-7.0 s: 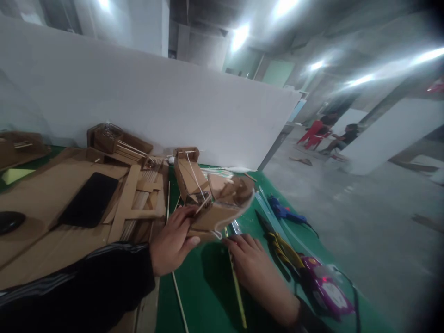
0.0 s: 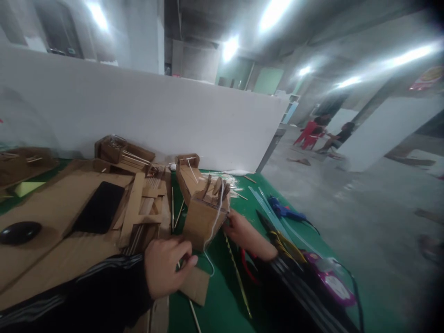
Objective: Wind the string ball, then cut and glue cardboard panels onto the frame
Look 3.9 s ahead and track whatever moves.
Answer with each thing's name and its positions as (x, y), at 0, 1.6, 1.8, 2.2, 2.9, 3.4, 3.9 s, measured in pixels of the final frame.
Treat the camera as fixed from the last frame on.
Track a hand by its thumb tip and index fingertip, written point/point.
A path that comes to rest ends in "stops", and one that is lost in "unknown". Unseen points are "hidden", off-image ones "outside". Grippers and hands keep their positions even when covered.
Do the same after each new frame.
small cardboard panel: (194, 284) (194, 280) (195, 281) (197, 281) (199, 271) stops
white string: (216, 220) (212, 217) (212, 217) (210, 219) (216, 187) (218, 174) hidden
left hand: (194, 254)/(187, 259) (163, 229)/(158, 231) (188, 302)/(198, 267) (191, 297)/(202, 270) (193, 287)/(201, 262) stops
right hand: (223, 223)/(220, 224) (213, 264)/(213, 263) (214, 264)/(215, 259) (219, 254)/(217, 257) unknown

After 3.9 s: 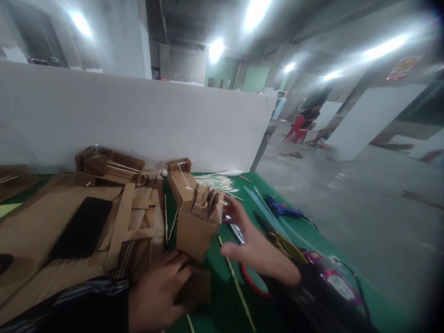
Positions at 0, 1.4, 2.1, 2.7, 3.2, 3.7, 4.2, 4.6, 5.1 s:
cardboard box frame: (198, 226) (219, 221) (217, 222) (218, 219) (201, 242) (215, 229) (213, 228) (203, 237) (202, 245)
small cardboard panel: (197, 287) (203, 260) (202, 261) (206, 266) (212, 275) (222, 260) (220, 265) (218, 272) (214, 288)
left hand: (191, 306)/(200, 277) (191, 268)/(197, 266) (192, 268)/(197, 266) (193, 255)/(200, 254) (202, 279)/(211, 263) (214, 262)/(222, 248) (213, 269)/(221, 256) (211, 274)/(217, 264) (207, 287)/(218, 272)
right hand: (216, 237)/(219, 194) (222, 230)/(235, 191) (220, 232)/(234, 193) (224, 222)/(233, 195) (209, 241)/(207, 218) (222, 218)/(217, 207) (220, 218)/(219, 205) (211, 230)/(210, 216) (231, 278)/(226, 276)

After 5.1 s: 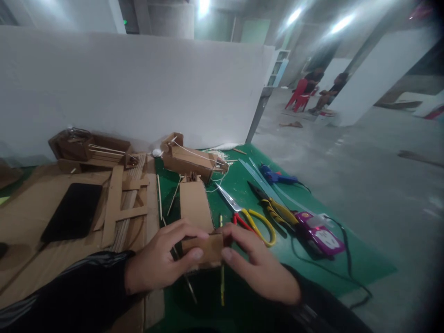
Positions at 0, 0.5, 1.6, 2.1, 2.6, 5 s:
left hand: (198, 251)/(207, 238) (156, 221)/(156, 234) (182, 261)/(183, 261) (182, 258)/(181, 257) (180, 257)/(189, 233) (182, 258)/(191, 234)
right hand: (220, 241)/(216, 239) (221, 259)/(226, 267) (219, 261)/(222, 266) (218, 258)/(219, 255) (218, 258)/(210, 229) unknown

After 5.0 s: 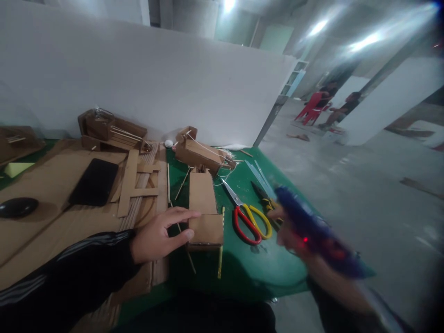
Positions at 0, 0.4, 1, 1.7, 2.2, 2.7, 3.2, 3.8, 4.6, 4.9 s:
blue hot glue gun: hidden (325, 290) (225, 289) (225, 286) (226, 286) (231, 287) (235, 287) (240, 288) (248, 288) (253, 289)

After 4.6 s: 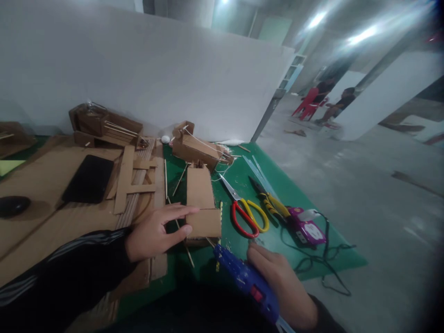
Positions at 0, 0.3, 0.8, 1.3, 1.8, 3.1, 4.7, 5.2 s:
blue hot glue gun: (246, 280) (251, 281) (247, 286) (240, 281) (244, 281) (261, 281) (370, 146) (319, 161)
right hand: (244, 265)/(251, 276) (247, 267)/(252, 276) (240, 283)/(236, 273) (238, 269)/(242, 273) (240, 267)/(246, 274) (254, 266)/(264, 278) (371, 139)/(357, 163) unknown

